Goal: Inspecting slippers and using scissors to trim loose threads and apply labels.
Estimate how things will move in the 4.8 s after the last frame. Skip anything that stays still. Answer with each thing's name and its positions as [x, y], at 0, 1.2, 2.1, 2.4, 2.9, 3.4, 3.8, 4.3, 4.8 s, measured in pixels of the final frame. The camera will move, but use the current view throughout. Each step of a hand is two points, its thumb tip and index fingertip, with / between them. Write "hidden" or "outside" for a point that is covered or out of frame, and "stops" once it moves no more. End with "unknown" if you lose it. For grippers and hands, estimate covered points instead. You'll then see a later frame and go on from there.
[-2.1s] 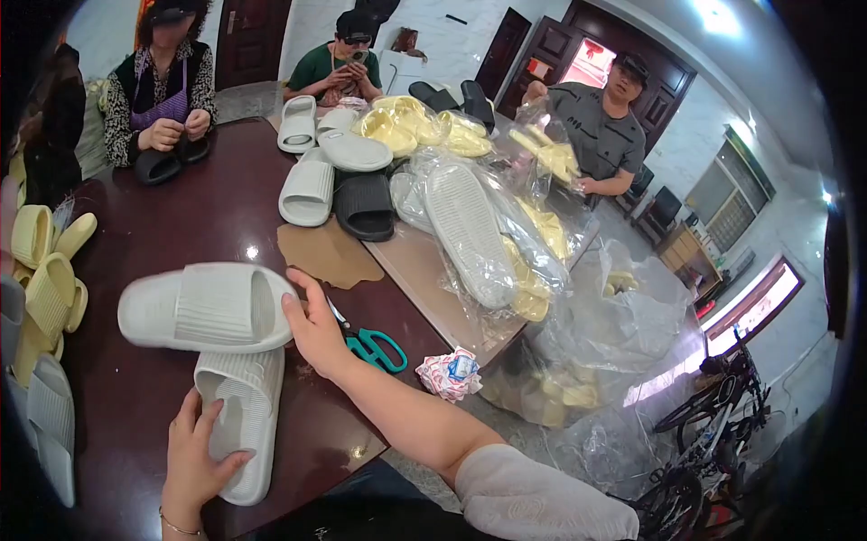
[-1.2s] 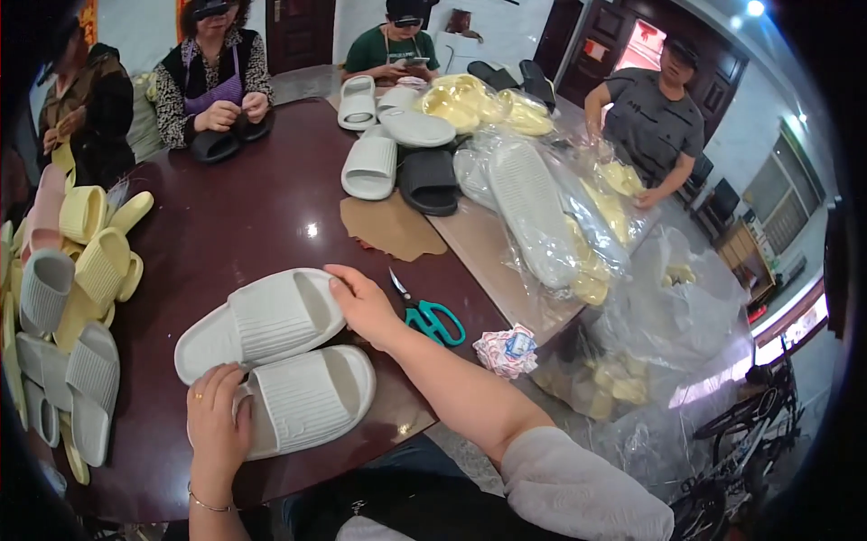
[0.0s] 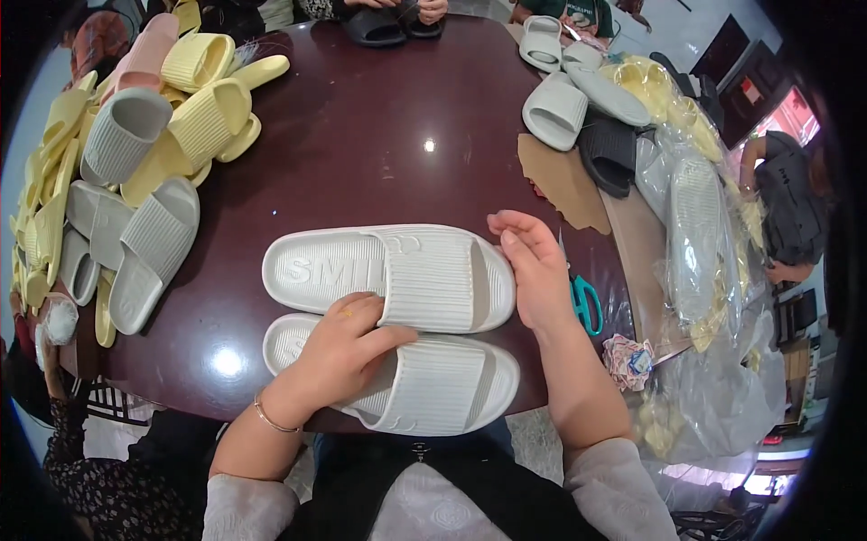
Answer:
light grey ribbed slipper: [389, 279] [282, 240] [276, 222] [318, 231] [363, 216] [327, 220] [218, 246] [163, 326] [163, 326]
light grey ribbed slipper: [393, 377] [351, 298] [340, 283] [388, 317] [450, 336] [361, 341] [249, 309] [183, 396] [183, 396]
left hand: [387, 349]/[407, 335] [301, 285]/[297, 256] [273, 263]/[275, 221] [303, 287]/[315, 262] [372, 345]/[374, 334] [307, 336]/[308, 315] [199, 298]/[198, 267] [259, 279]/[264, 263] [295, 301]/[304, 283]
right hand: [502, 235]/[497, 215] [443, 315]/[436, 302] [460, 310]/[456, 303] [454, 300]/[451, 279] [487, 308]/[463, 264] [487, 263]/[470, 230] [482, 289]/[467, 259] [503, 242]/[496, 220] [573, 126]/[578, 124]

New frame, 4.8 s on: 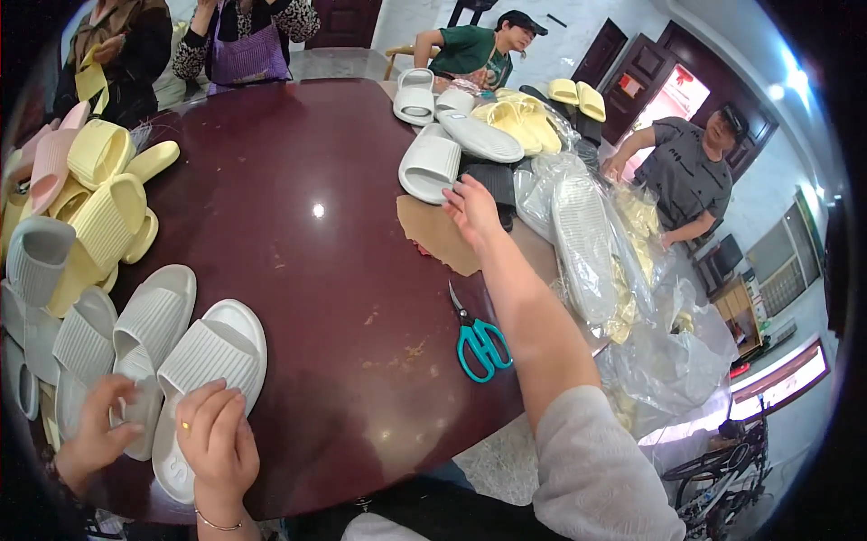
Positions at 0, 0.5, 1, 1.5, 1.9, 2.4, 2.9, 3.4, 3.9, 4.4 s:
light grey ribbed slipper: [429, 164] [373, 153] [262, 335] stops
light grey ribbed slipper: [480, 135] [453, 137] [350, 278] stops
teal-handled scissors: [477, 339] [477, 339] [477, 339] [477, 339] [477, 339] [458, 347] [406, 403] [395, 389] [395, 396] [399, 412]
thin white thread: hidden hidden [327, 375] [327, 375] [327, 375] [334, 396] [320, 406] [316, 408] [325, 412] [335, 428]
left hand: [235, 415]/[238, 400] [251, 427]/[254, 421] [315, 449]/[284, 407] [321, 436]/[317, 406] [320, 422]/[315, 380] [320, 428]/[324, 419] [315, 432]/[317, 423] [313, 435]/[316, 427] [320, 442]/[324, 434] [323, 457]/[330, 448]
right hand: [455, 182]/[461, 176] [396, 141]/[392, 125] [339, 440]/[304, 397] [409, 363]/[404, 329] [474, 345]/[481, 319] [462, 372]/[472, 348] [412, 430]/[410, 385] [400, 415]/[394, 382] [395, 419]/[390, 390] [405, 437]/[403, 406]

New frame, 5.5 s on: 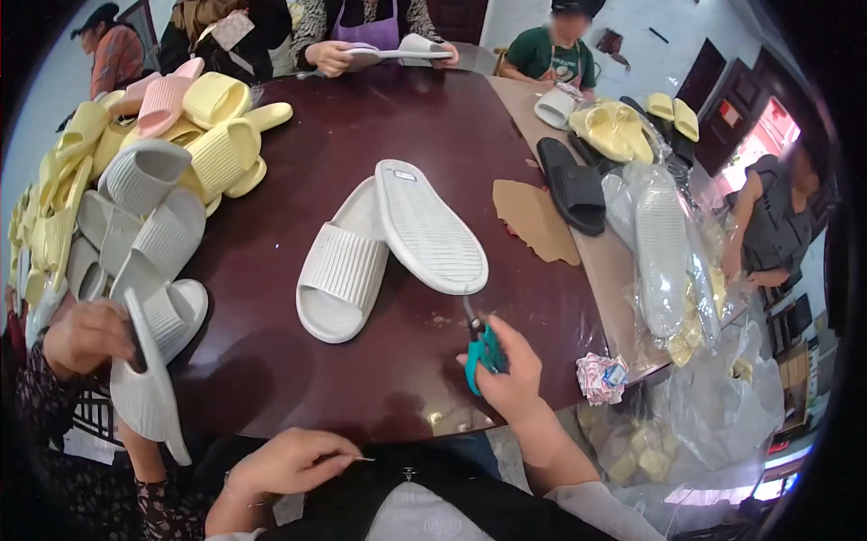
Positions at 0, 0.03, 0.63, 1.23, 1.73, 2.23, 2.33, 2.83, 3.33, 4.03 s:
light grey ribbed slipper: [345, 261] [345, 261] [345, 261] [358, 259] [357, 281] [373, 346] [378, 351] [414, 357] [410, 366] [410, 378]
light grey ribbed slipper: [429, 227] [429, 227] [429, 227] [480, 218] [435, 226] [387, 271] [383, 276] [390, 274] [389, 288] [390, 300]
teal-handled scissors: [481, 342] [484, 343] [464, 296] [576, 259] [533, 265] [491, 283] [489, 284] [498, 270] [496, 265] [527, 277]
left hand: [354, 477]/[364, 468] [348, 475]/[354, 468] [362, 464]/[355, 447] [375, 315]/[377, 260] [389, 307]/[370, 240] [405, 323]/[393, 289] [410, 328]/[403, 298] [422, 337]/[423, 314] [413, 345]/[432, 312] [418, 354]/[434, 331]
right hand: [459, 363]/[483, 324] [462, 359]/[487, 321] [477, 310]/[484, 271] [568, 247]/[583, 246] [535, 255]/[552, 248] [499, 292]/[512, 266] [497, 293]/[511, 267] [500, 282]/[519, 257] [498, 275]/[516, 250] [533, 289]/[546, 277]

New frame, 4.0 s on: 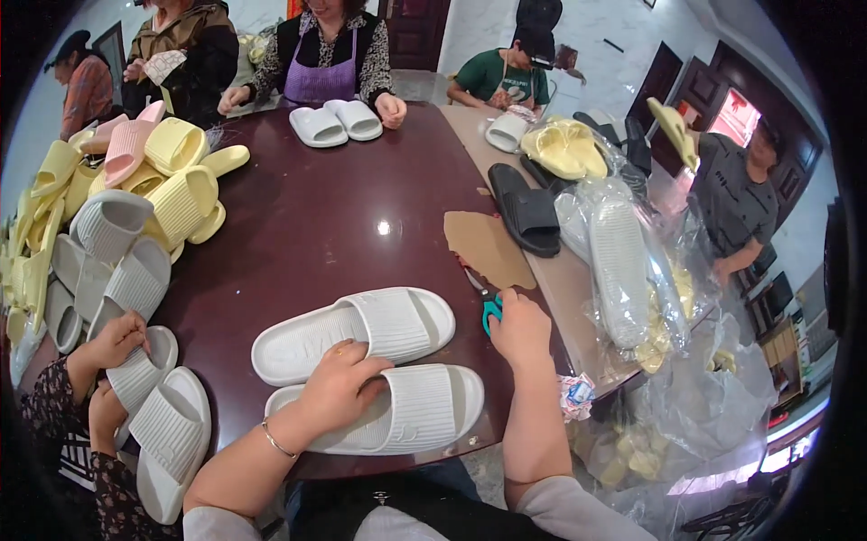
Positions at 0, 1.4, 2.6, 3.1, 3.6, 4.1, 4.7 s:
light grey ribbed slipper: [378, 410] [360, 428] [364, 388] [282, 334] [272, 347] [265, 350] [266, 344]
light grey ribbed slipper: [355, 334] [325, 311] [350, 290] [353, 316] [337, 326] stops
teal-handled scissors: [489, 303] [501, 316] stops
blue-bordered white label: hidden hidden hidden [379, 368] [358, 374] [345, 374] [357, 366]
blue-bordered white label: hidden hidden hidden [334, 407] [325, 413] [317, 411] [317, 412]
left hand: [378, 390]/[391, 368] [333, 379]/[309, 349] [328, 364]/[337, 349] [311, 316]/[334, 292] [287, 321]/[314, 296] [275, 321]/[307, 297] [270, 317]/[305, 292]
right hand: [492, 317]/[505, 303] [397, 379]/[396, 350] [466, 301]/[456, 297] [403, 357]/[402, 346] [386, 384]/[372, 376] [372, 397]/[366, 390] [374, 365]/[374, 359]

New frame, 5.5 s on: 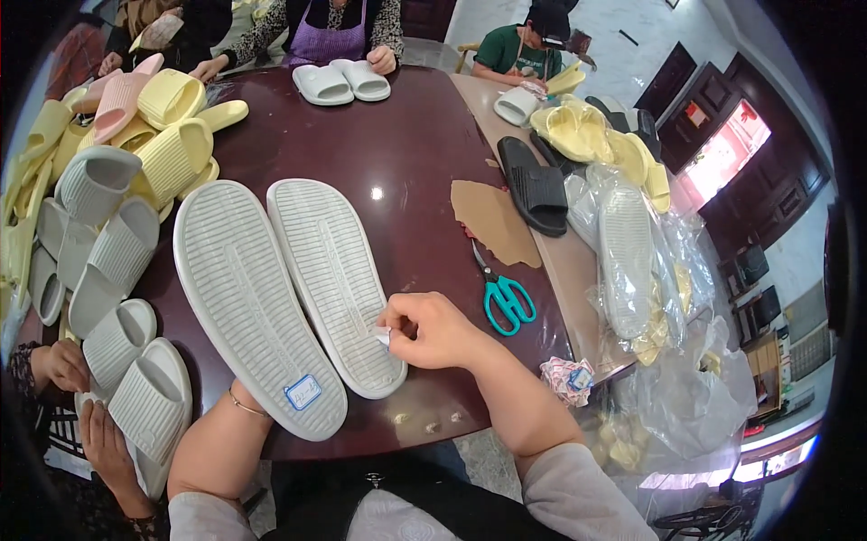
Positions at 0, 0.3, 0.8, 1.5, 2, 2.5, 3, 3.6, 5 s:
light grey ribbed slipper: [257, 307] [238, 326] [231, 346] [221, 334] [237, 319] [237, 320] [238, 322] [231, 323] [249, 312]
light grey ribbed slipper: [336, 287] [316, 299] [297, 309] [294, 305] [316, 291] [315, 291] [314, 290] [309, 294] [331, 294]
blue-bordered white label: [385, 334] [373, 325] [279, 420] hidden hidden hidden hidden [316, 393] hidden
blue-bordered white label: [302, 392] [293, 397] [297, 408] [278, 411] [293, 405] [294, 407] [302, 403] [322, 389] [584, 388]
left hand: [272, 289]/[316, 267] [284, 279]/[326, 260] [234, 308]/[270, 281] [254, 302]/[300, 281] [265, 291]/[317, 273] unknown
right hand: [391, 334]/[399, 329] [386, 324]/[387, 319] [307, 422]/[294, 420] [309, 435]/[287, 419] [312, 421]/[302, 411] [306, 424]/[304, 408] [312, 409]/[308, 400] [326, 378]/[332, 379] [575, 396]/[585, 390]

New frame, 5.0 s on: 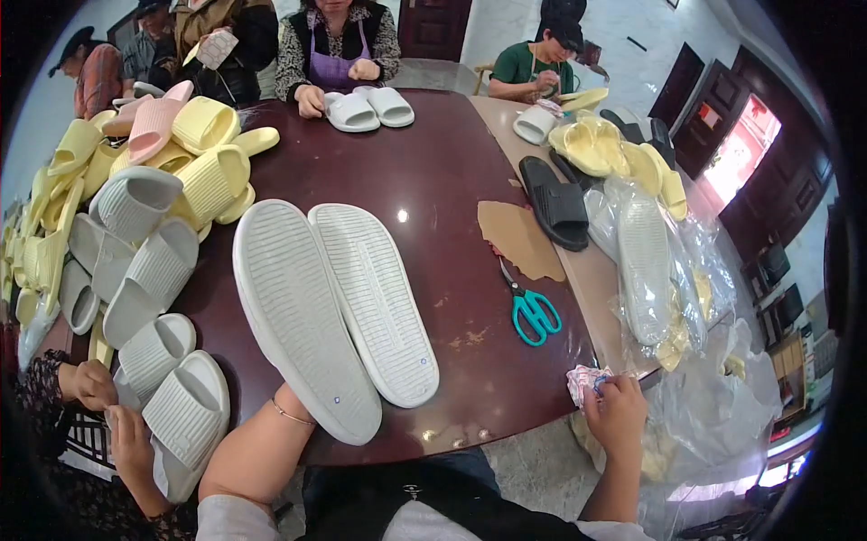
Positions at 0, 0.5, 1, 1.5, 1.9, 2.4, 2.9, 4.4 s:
light grey ribbed slipper: [303, 319] [291, 320] [244, 324] [397, 349] [399, 356] [400, 365] [433, 383] [405, 412]
light grey ribbed slipper: [374, 304] [364, 304] [279, 232] [368, 266] [369, 290] [367, 301] [370, 335] [377, 319]
left hand: [310, 296]/[353, 282] [298, 295]/[345, 276] [229, 311]/[254, 278] [358, 332]/[363, 320] [377, 342]/[382, 318] [330, 309]/[316, 262] [348, 325]/[330, 279] [339, 342]/[354, 290]
right hand: [590, 391]/[599, 385] [539, 401]/[549, 385] [421, 344]/[405, 352] [469, 313]/[455, 287] [457, 308]/[456, 287] [472, 283]/[474, 265] [445, 326]/[456, 286] [446, 327]/[450, 294]

